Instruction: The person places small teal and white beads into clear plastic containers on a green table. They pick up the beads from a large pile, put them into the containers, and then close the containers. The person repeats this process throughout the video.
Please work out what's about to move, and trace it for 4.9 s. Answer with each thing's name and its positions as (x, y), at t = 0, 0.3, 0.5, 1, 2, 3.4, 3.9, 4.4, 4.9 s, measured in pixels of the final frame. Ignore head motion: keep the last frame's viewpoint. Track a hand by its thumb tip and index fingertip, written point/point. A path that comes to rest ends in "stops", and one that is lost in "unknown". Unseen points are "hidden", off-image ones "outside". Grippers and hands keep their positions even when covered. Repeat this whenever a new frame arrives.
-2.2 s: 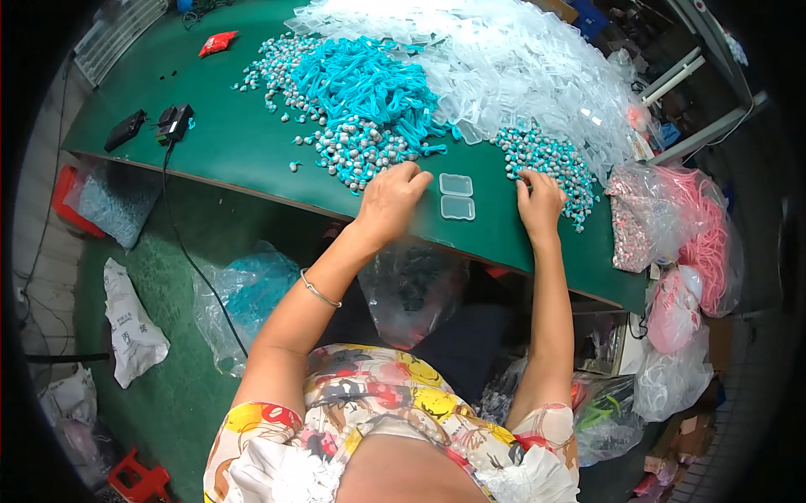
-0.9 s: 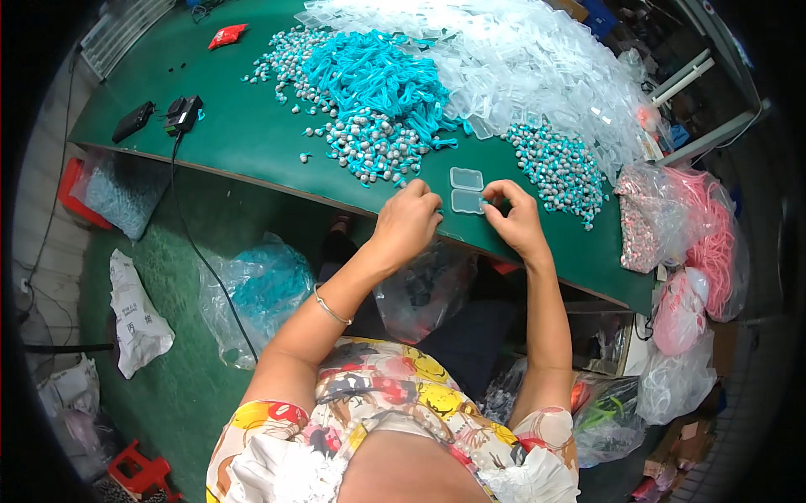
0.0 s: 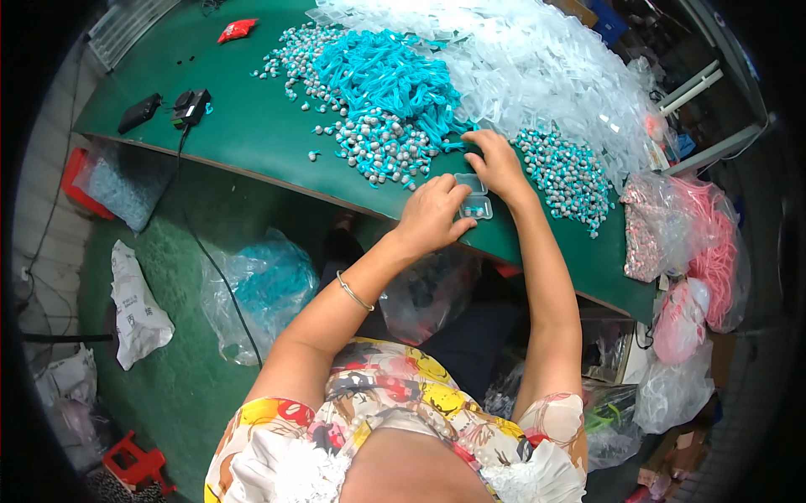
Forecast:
clear hinged plastic container: (475, 199) (474, 199) (474, 199) (473, 200) (476, 218) (476, 217) (482, 241) hidden hidden
folded teal cord: (453, 145) (474, 165) (479, 193) (472, 205) hidden hidden hidden hidden hidden
left hand: (471, 220)/(469, 194) (471, 224)/(470, 194) (470, 223)/(468, 192) (467, 225)/(464, 194) (466, 216)/(457, 212) (474, 217)/(458, 212) (475, 247)/(467, 235) (448, 291)/(449, 277) (409, 191)/(409, 184)
right hand: (468, 155)/(465, 140) (487, 173)/(489, 165) (496, 201)/(497, 193) (493, 205)/(486, 198) (472, 223)/(474, 215) (528, 190)/(534, 180) (528, 204)/(538, 187) (526, 173)/(533, 175) (533, 162)/(541, 143)

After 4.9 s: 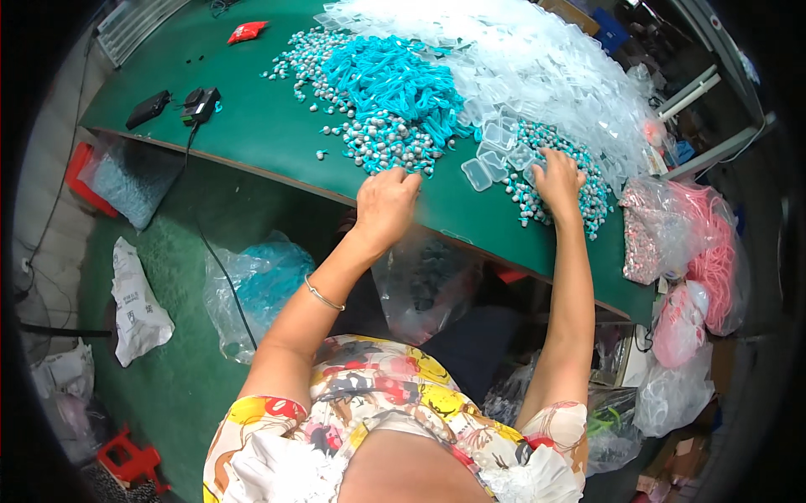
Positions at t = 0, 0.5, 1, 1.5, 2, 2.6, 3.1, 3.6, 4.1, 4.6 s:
clear hinged plastic container: (528, 161) (531, 174) (468, 208) (468, 208) (467, 201) (464, 211) (466, 208) (465, 208) (469, 210) (473, 220)
folded teal cord: hidden hidden hidden hidden hidden (444, 136) (480, 196) (462, 215) (467, 215) hidden
teal and white bead: hidden hidden hidden (450, 204) hidden hidden (459, 220) hidden hidden hidden
teal and white bead: hidden hidden hidden (521, 197) (499, 209) (470, 223) (470, 223) (470, 223) (470, 223) hidden
left hand: (415, 192)/(414, 185) (423, 193)/(424, 185) (424, 194)/(429, 191) (445, 208)/(445, 198) (461, 220)/(458, 210) (459, 233)/(457, 209) (460, 232)/(457, 206) (458, 232)/(454, 206) (460, 234)/(460, 191) (464, 225)/(461, 207)
right hand: (535, 167)/(542, 149) (547, 176)/(547, 163) (497, 199)/(498, 189) (507, 191)/(506, 186) (475, 217)/(470, 211) (445, 143)/(449, 134) (492, 205)/(490, 195) (480, 217)/(475, 209) (479, 201)/(484, 188) (473, 230)/(479, 211)

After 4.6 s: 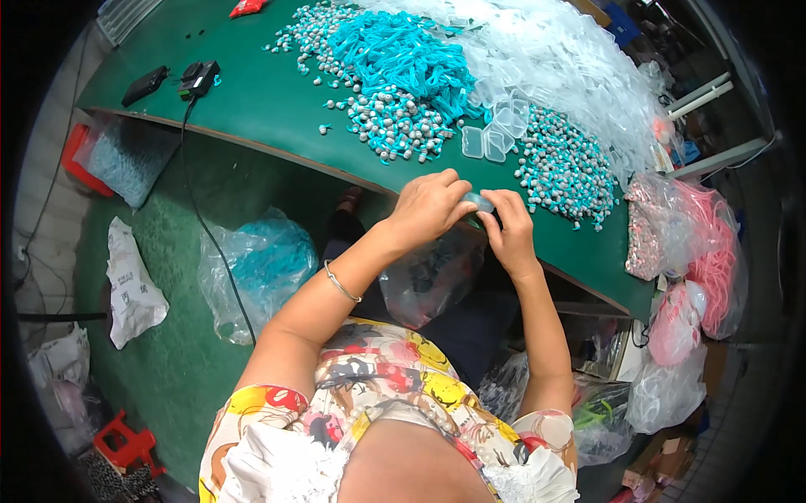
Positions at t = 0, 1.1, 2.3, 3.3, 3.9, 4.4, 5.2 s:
clear hinged plastic container: (484, 145) (489, 181) (475, 187) (474, 193) (472, 193) (474, 195) (474, 207)
folded teal cord: hidden hidden hidden (491, 124) (471, 198) (473, 200) hidden
left hand: (470, 208)/(467, 189) (425, 165)/(422, 162) (467, 205)/(466, 196) (470, 218)/(467, 186) (464, 219)/(465, 186) (467, 218)/(469, 178) (467, 205)/(455, 201)
right hand: (479, 214)/(486, 194) (493, 186)/(505, 160) (484, 204)/(484, 203) (504, 134)/(508, 131) (488, 204)/(488, 196) (488, 188)/(490, 173) (477, 211)/(475, 204)

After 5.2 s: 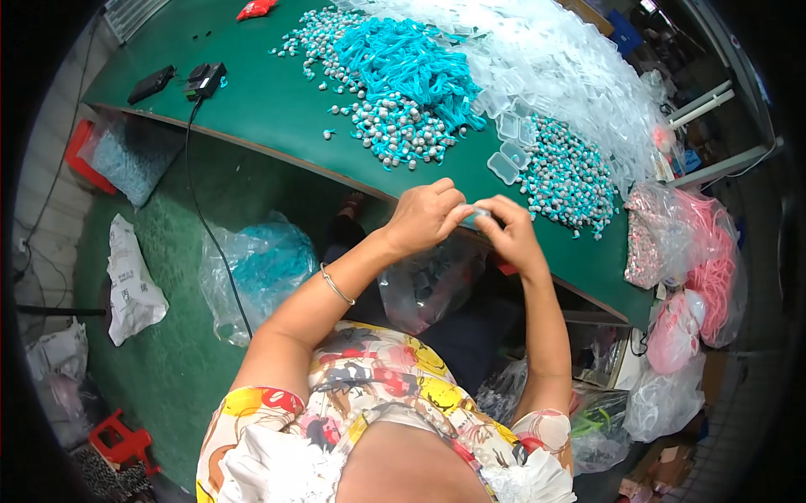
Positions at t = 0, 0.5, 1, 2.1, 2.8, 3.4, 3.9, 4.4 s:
clear hinged plastic container: (509, 161) (501, 171) (474, 197) (475, 198) (477, 198) (476, 197) (473, 197) (478, 203)
folded teal cord: hidden hidden hidden hidden (477, 124) (494, 189) (472, 203) (478, 206)
left hand: (468, 211)/(457, 207) (458, 219)/(459, 209) (441, 156)/(446, 153) (469, 218)/(466, 197) (470, 223)/(471, 193) (467, 224)/(469, 196) (465, 224)/(468, 194) (471, 223)/(475, 183)
right hand: (479, 218)/(477, 210) (507, 178)/(509, 172) (518, 168)/(521, 161) (497, 184)/(496, 182) (478, 128)/(482, 122) (505, 197)/(502, 187) (492, 208)/(486, 200) (493, 192)/(496, 182)

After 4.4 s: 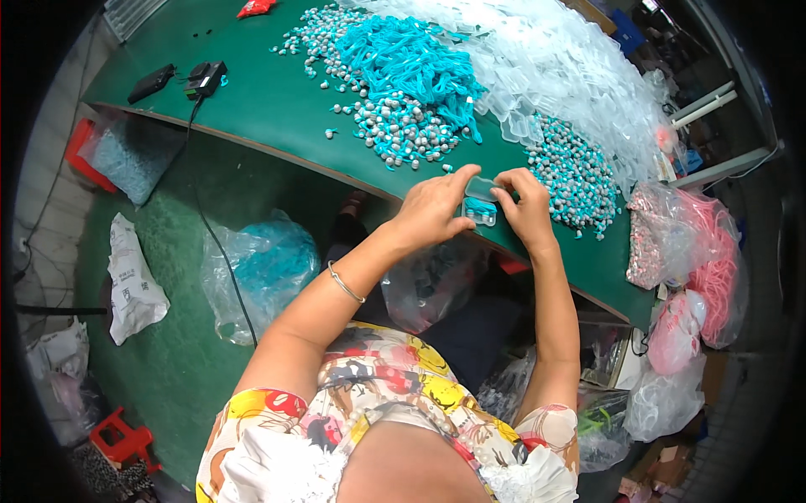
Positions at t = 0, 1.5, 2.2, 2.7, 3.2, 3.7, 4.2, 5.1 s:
clear hinged plastic container: hidden (496, 178) (486, 190) stops
left hand: (473, 223)/(477, 183) (446, 173)/(450, 168) (442, 172)/(447, 165) (437, 159)/(441, 151) (444, 168)/(448, 162) (453, 173)/(453, 169) stops
right hand: (495, 191)/(498, 181) (503, 205)/(500, 197) (495, 210)/(496, 193) (398, 302)/(393, 295) (396, 314)/(393, 308) stops

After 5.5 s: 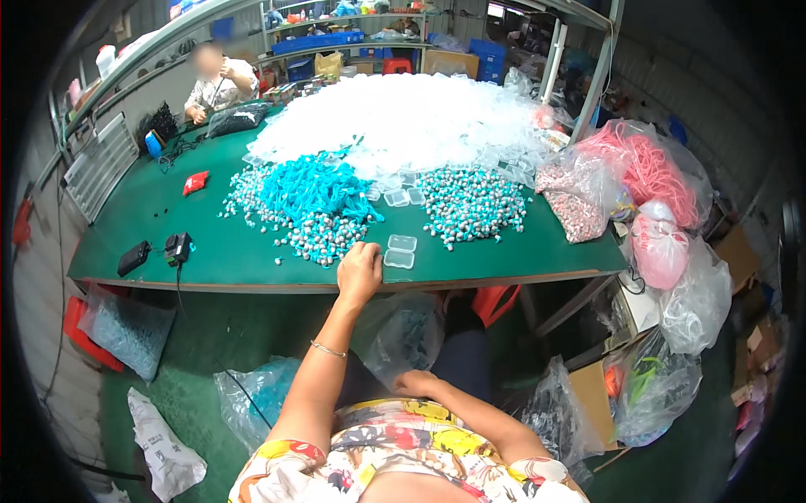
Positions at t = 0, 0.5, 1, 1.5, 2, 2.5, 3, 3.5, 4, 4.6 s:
folded teal cord: hidden hidden hidden hidden hidden hidden hidden hidden (379, 217) (411, 248)
teal and white bead: hidden hidden hidden hidden (457, 245) (457, 246) (401, 251) (400, 259) stops
left hand: (378, 256)/(377, 252) (378, 256)/(377, 252) (379, 256)/(378, 251) (381, 257)/(379, 252) (383, 257)/(382, 252) (384, 258)/(383, 253) (394, 259)/(394, 252) (400, 268)/(396, 253) (403, 271)/(396, 250) (406, 274)/(396, 253)
right hand: (398, 392)/(395, 388) (397, 393)/(395, 388) (398, 392)/(396, 387) (404, 381)/(401, 376) (454, 251)/(457, 242) (458, 251)/(456, 244) (414, 263)/(411, 256) (412, 261)/(409, 258) (387, 223)/(387, 217) (423, 254)/(420, 246)

